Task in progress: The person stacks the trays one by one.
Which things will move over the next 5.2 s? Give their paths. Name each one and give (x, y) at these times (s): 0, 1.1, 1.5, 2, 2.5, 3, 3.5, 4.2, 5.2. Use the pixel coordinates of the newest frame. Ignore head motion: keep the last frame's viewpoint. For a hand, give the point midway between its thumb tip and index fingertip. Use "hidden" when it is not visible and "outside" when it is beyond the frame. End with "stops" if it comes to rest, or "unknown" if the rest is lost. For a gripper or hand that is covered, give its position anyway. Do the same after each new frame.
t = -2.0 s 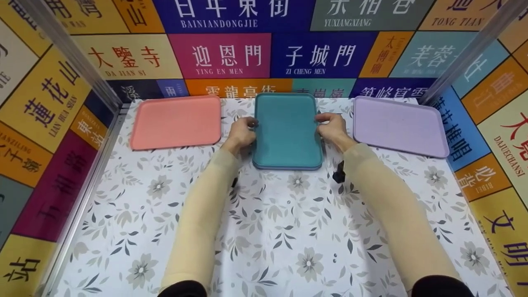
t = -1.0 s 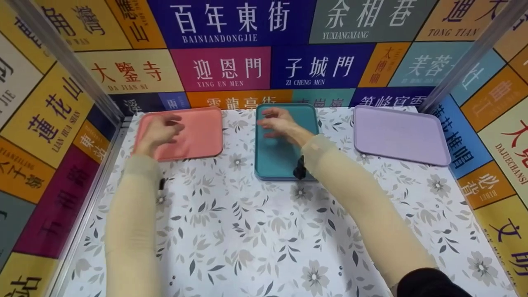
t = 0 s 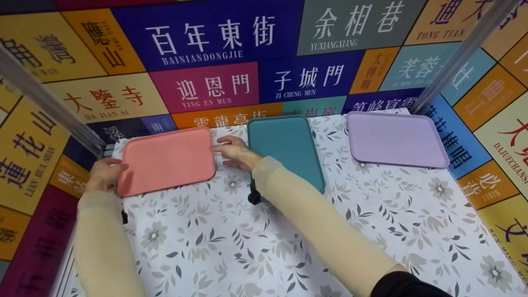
pink tray: (167, 161) (166, 162) (166, 160) (171, 152) (194, 150) (222, 149) (248, 144) (270, 133) (284, 137)
left hand: (129, 161) (127, 166) (124, 164) (130, 151) (148, 152) (176, 151) (203, 146) (228, 141) (244, 145)
right hand: (219, 142) (217, 152) (219, 150) (231, 143) (253, 137) (279, 137) (307, 133) (310, 141) (310, 148)

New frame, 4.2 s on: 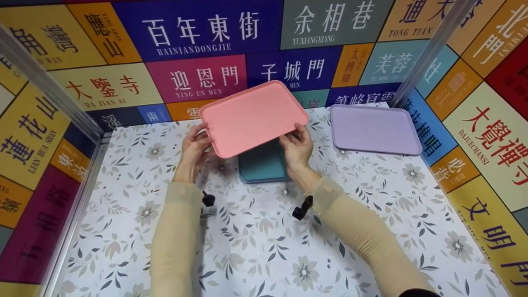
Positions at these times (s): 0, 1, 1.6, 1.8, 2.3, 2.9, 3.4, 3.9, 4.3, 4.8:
pink tray: (254, 118) (267, 122) (264, 132) (264, 132) (264, 140) (268, 133) (271, 134) (270, 139) stops
left hand: (217, 127) (232, 131) (224, 117) (229, 116) (238, 121) (241, 124) (244, 129) (245, 136) stops
right hand: (292, 127) (292, 133) (302, 135) (303, 133) (305, 132) (306, 122) (305, 124) (303, 129) stops

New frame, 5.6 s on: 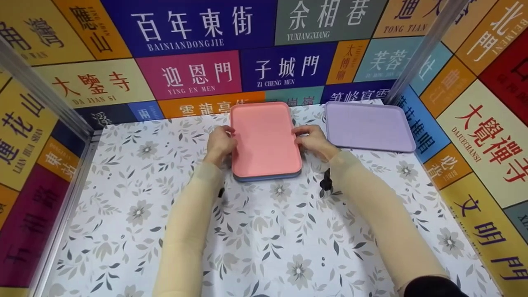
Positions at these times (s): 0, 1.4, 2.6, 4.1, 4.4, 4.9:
lavender tray: (369, 126) (369, 126) (368, 127) (371, 124) (369, 125) (362, 117)
left hand: (240, 133) (303, 128) (330, 130) (335, 115) (332, 116) (324, 116)
right hand: (298, 134) (368, 123) (409, 130) (417, 137) (420, 136) (411, 126)

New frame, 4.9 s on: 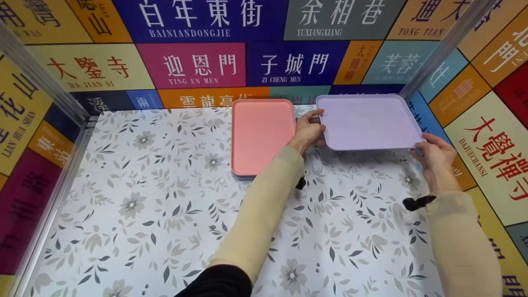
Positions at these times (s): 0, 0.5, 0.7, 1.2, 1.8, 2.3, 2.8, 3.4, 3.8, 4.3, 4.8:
lavender tray: (369, 122) (361, 122) (361, 124) (361, 125) (354, 132) (354, 141) (352, 140) (325, 129) (298, 125) (273, 132) hidden
left hand: (329, 117) (324, 119) (324, 120) (326, 120) (323, 106) (331, 116) (328, 114) (297, 108) (269, 109) (246, 122) unknown
right hand: (419, 134) (393, 139) (381, 141) (381, 143) (389, 138) (394, 141) (392, 136) (363, 123) (334, 117) (309, 121) unknown

